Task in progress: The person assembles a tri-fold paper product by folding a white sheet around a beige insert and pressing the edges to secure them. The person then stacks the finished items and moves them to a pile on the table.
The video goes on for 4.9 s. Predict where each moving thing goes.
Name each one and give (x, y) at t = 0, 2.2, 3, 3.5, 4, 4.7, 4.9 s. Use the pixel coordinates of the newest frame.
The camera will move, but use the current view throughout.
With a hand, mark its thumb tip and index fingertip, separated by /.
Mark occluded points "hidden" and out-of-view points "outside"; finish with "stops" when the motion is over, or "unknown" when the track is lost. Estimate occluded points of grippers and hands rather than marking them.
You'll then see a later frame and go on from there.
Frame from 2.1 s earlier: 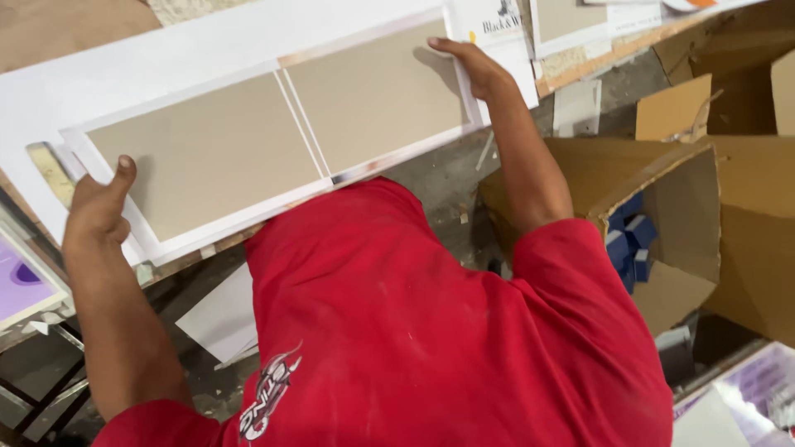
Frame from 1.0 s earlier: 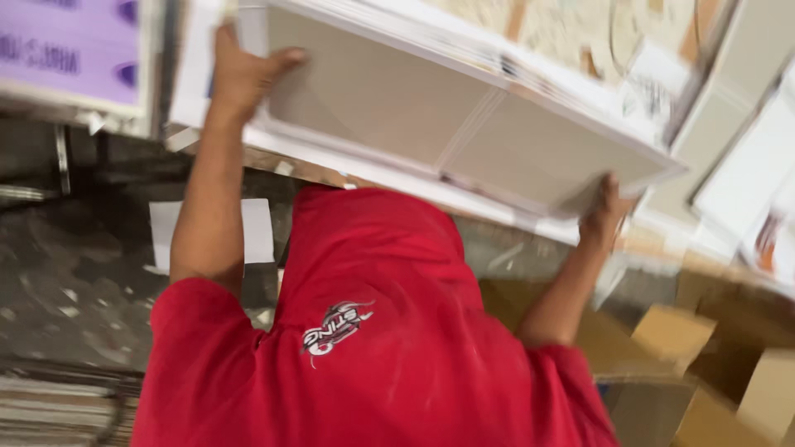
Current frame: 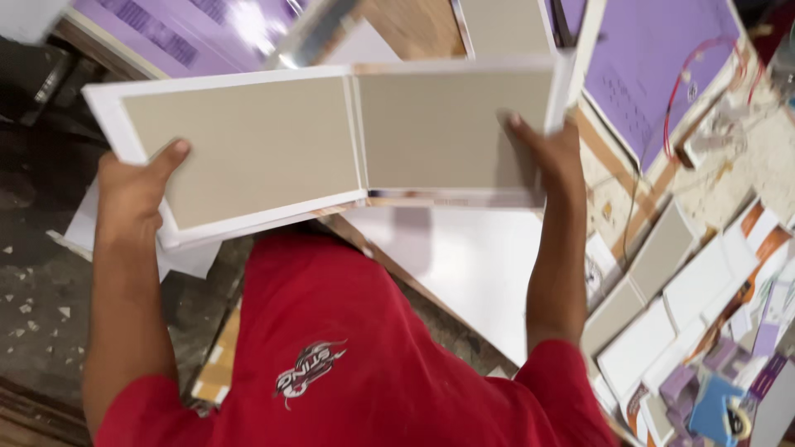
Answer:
stack of folders with two beige panels: (348, 139) outside stops
right hand: (509, 123)/(524, 114) outside outside outside outside outside outside

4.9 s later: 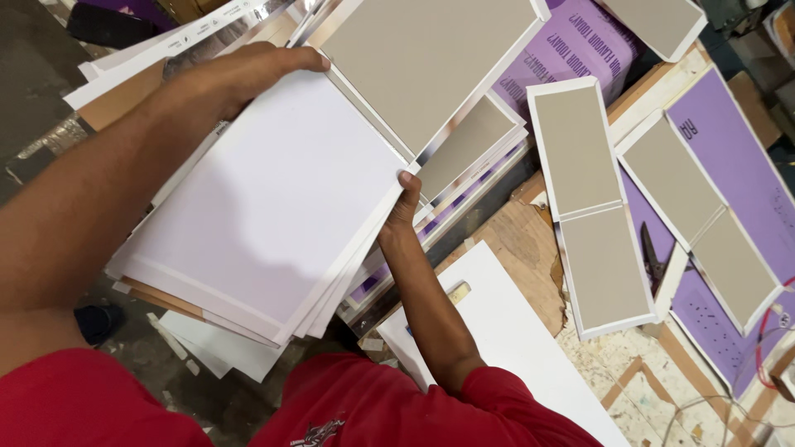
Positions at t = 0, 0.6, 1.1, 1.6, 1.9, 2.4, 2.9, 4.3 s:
stack of folders with white and beige panels: (342, 137) (376, 166) (444, 282) (544, 446) outside outside outside outside
left hand: (321, 66)/(309, 78) (372, 146)/(323, 86) (496, 304)/(495, 206) outside/(632, 444) outside outside outside outside
right hand: (400, 169)/(367, 149) (440, 214)/(407, 175) (504, 318)/(484, 279) outside/(554, 422) outside outside outside outside

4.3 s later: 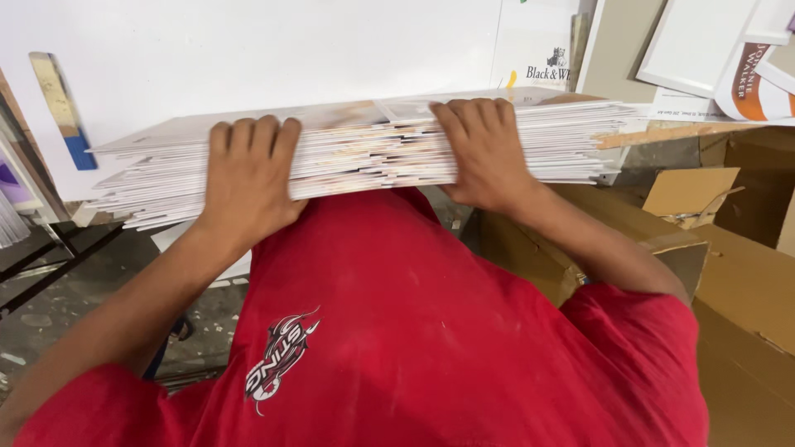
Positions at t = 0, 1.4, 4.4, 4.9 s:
stack of folders with white and beige panels: (373, 149) (354, 147) (348, 153) (330, 150)
left hand: (285, 193)/(280, 130) (257, 196)/(214, 108) unknown
right hand: (446, 180)/(446, 108) (327, 169)/(291, 92) (331, 200)/(292, 110) (332, 198)/(286, 105)

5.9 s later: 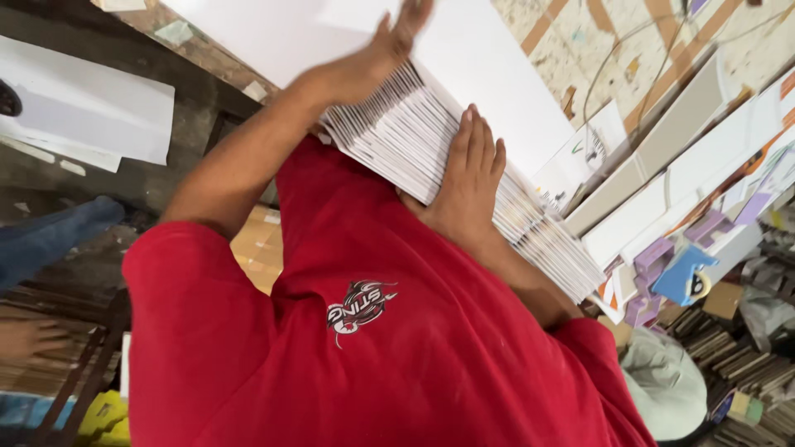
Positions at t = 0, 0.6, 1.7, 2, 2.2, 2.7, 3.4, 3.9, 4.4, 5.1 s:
stack of folders with white and beige panels: (470, 176) (466, 173) (509, 223) (491, 219) (474, 209) (444, 211) (476, 214) (494, 228) (492, 226) (504, 242)
left hand: (409, 60)/(435, 6) (337, 84)/(368, 24) (406, 160)/(477, 136) (384, 170)/(428, 132) (378, 164)/(419, 120) (316, 183)/(363, 135) (452, 227)/(496, 199) (450, 227)/(501, 192) (441, 228)/(491, 190) (456, 244)/(500, 204)
right hand: (401, 192)/(470, 115) (407, 180)/(474, 105) (415, 200)/(455, 137) (501, 271)/(536, 227) (495, 253)/(524, 219) (473, 256)/(496, 227) (547, 330)/(611, 303) (519, 280)/(529, 236) (529, 261)/(534, 225) (548, 266)/(543, 228)

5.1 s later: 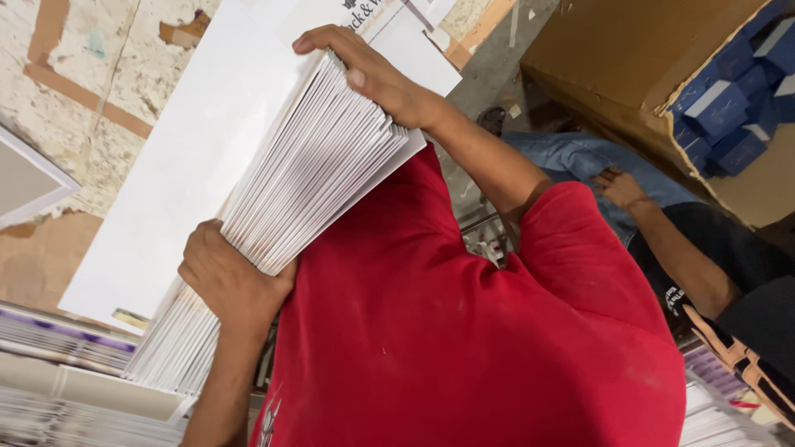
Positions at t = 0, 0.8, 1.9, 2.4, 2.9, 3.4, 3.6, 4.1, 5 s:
stack of folders with white and beige panels: (263, 230) (245, 249) (227, 250) (227, 256) (244, 233) (282, 214) (247, 195) (233, 200) (239, 207)
left hand: (294, 249)/(219, 222) (291, 250)/(219, 220) (199, 375)/(137, 369) (226, 360)/(117, 369) (212, 348)/(137, 327) (186, 313)/(170, 293) (189, 314)/(162, 290) (153, 308)/(161, 287) (171, 308)/(178, 296)
right hand: (355, 85)/(305, 56) (404, 69)/(337, 16) (379, 115)/(329, 16) (329, 71)/(316, 29) (347, 18)/(334, 1) (342, 7)/outside (336, 7)/outside (299, 19)/(306, 6) (313, 54)/(333, 29)

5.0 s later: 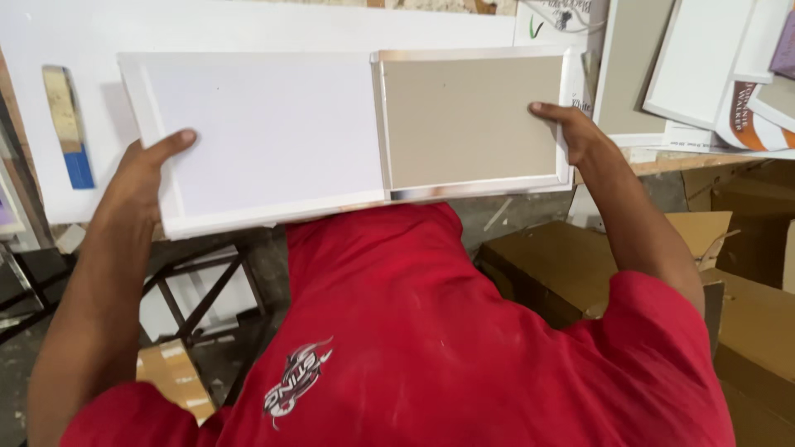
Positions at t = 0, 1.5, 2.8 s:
stack of folders with white and beige panels: (366, 130) (383, 109) outside
left hand: (194, 136)/(170, 138) (221, 123)/(219, 127) outside
right hand: (532, 105)/(526, 110) (537, 48)/(529, 49) outside

